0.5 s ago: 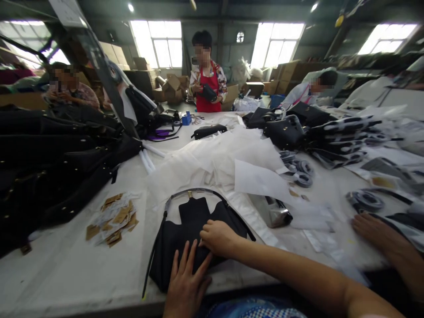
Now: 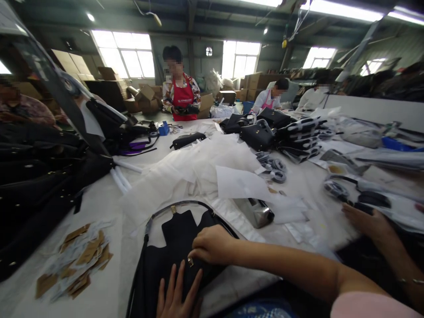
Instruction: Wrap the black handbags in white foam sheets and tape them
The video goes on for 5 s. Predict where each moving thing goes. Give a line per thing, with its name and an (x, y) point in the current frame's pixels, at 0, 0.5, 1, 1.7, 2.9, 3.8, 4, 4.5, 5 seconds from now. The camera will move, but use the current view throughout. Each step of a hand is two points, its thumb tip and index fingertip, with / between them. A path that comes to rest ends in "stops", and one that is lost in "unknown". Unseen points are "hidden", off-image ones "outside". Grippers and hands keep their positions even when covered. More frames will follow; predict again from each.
thin white foam sheet: (242, 184) (228, 187) (174, 260) (175, 262) (182, 259) (178, 259) (178, 260) (178, 260) (176, 248)
left hand: (190, 292)/(199, 273) (194, 297)/(200, 271) (194, 300)/(199, 277) (194, 301)/(199, 283) (180, 286)/(178, 263) (179, 293)/(190, 272) (180, 292)/(189, 271) (182, 289)/(190, 267) (182, 300)/(185, 272)
right hand: (189, 255)/(195, 250) (241, 194)/(235, 186) (191, 277)/(185, 265) (181, 289)/(166, 272) (197, 276)/(181, 260) (197, 277)/(187, 267) (198, 276)/(188, 266) (200, 275)/(188, 266) (207, 284)/(189, 262)

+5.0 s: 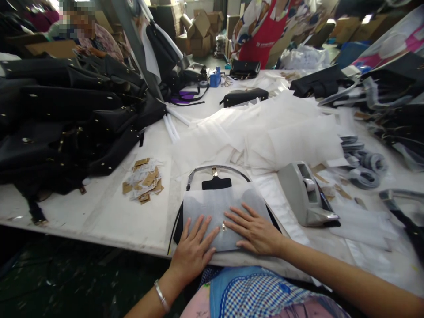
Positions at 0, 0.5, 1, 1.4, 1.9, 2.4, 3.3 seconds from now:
thin white foam sheet: (223, 215) (224, 217) (222, 217) (222, 219) (222, 221) (224, 228) (224, 220)
left hand: (213, 246)/(219, 228) (205, 237)/(213, 227) (213, 205)/(212, 195) (213, 202)/(208, 199) (212, 200)/(213, 194) (221, 242)/(224, 218) (219, 243)/(223, 223)
right hand: (238, 247)/(224, 223) (247, 220)/(238, 206) (232, 203)/(228, 192) (231, 203)/(234, 200) (228, 210)/(233, 203) (227, 208)/(233, 201) (230, 212)/(217, 208)

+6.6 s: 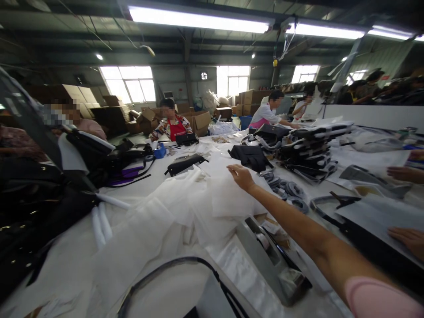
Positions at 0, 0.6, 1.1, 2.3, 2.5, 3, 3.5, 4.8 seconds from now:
thick white foam pad: hidden (203, 165) (145, 276) outside outside outside outside hidden
white foam tube: (97, 227) (97, 227) (97, 227) (97, 227) (97, 227) (97, 227) (97, 227) (109, 212)
white foam tube: (106, 223) (106, 223) hidden hidden hidden hidden hidden (112, 207)
right hand: (230, 169)/(227, 167) (204, 163)/(207, 161) (173, 276)/(155, 258) outside outside outside outside (122, 213)/(127, 207)

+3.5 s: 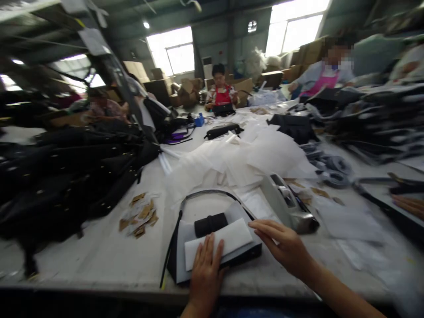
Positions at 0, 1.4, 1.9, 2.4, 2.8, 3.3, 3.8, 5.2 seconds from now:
black handbag: (213, 238) (213, 238) (213, 238) (213, 238) (213, 238) (211, 239) (210, 241) (220, 230)
white foam tube: hidden (170, 153) (159, 148) (169, 180) (203, 191) (240, 275) (234, 258) (243, 247)
white foam tube: (164, 165) (168, 158) (157, 150) (162, 191) stops
white foam tube: hidden (169, 156) (159, 149) (167, 181) (176, 188) stops
right hand: (258, 233)/(249, 227) (176, 159)/(178, 157) (172, 151)/(171, 145) (179, 190)/(177, 181) (232, 208)/(227, 205) (285, 272)/(270, 265) (253, 259)/(244, 255) (257, 266)/(266, 239)

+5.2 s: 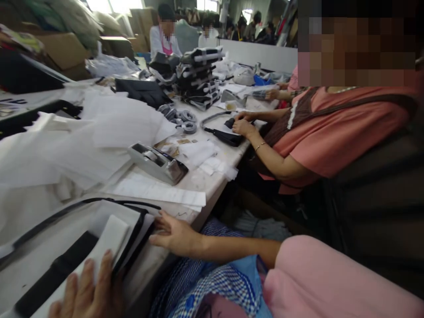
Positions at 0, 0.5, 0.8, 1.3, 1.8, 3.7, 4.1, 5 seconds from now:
black handbag: (76, 265) (73, 275) (71, 282) (67, 294) (71, 299) (104, 277) (105, 274) (92, 273)
thick white foam pad: hidden hidden hidden (41, 307) outside (69, 317) outside (54, 308)
white foam tube: (138, 240) (116, 279) (95, 314) outside stops
long white foam strip: (159, 193) (159, 193) (159, 193) (159, 193) (162, 195) (118, 219) (119, 216) (85, 257)

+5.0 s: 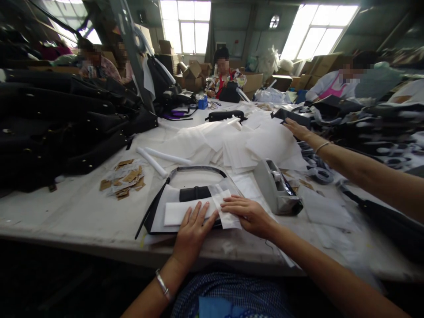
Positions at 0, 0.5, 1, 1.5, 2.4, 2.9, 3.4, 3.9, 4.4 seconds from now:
long white foam strip: (224, 205) (226, 207) (224, 205) (221, 197) (226, 204) stops
left hand: (205, 224)/(218, 212) (210, 226)/(222, 210) (217, 233)/(228, 221) (224, 225)/(227, 211) stops
right hand: (235, 213)/(220, 210) (236, 223)/(222, 218) (242, 225)/(229, 215) (236, 221)/(227, 210) (217, 193)/(217, 194) (237, 211)/(229, 205) (236, 243)/(225, 234) (239, 240)/(227, 234) (236, 248)/(229, 235)

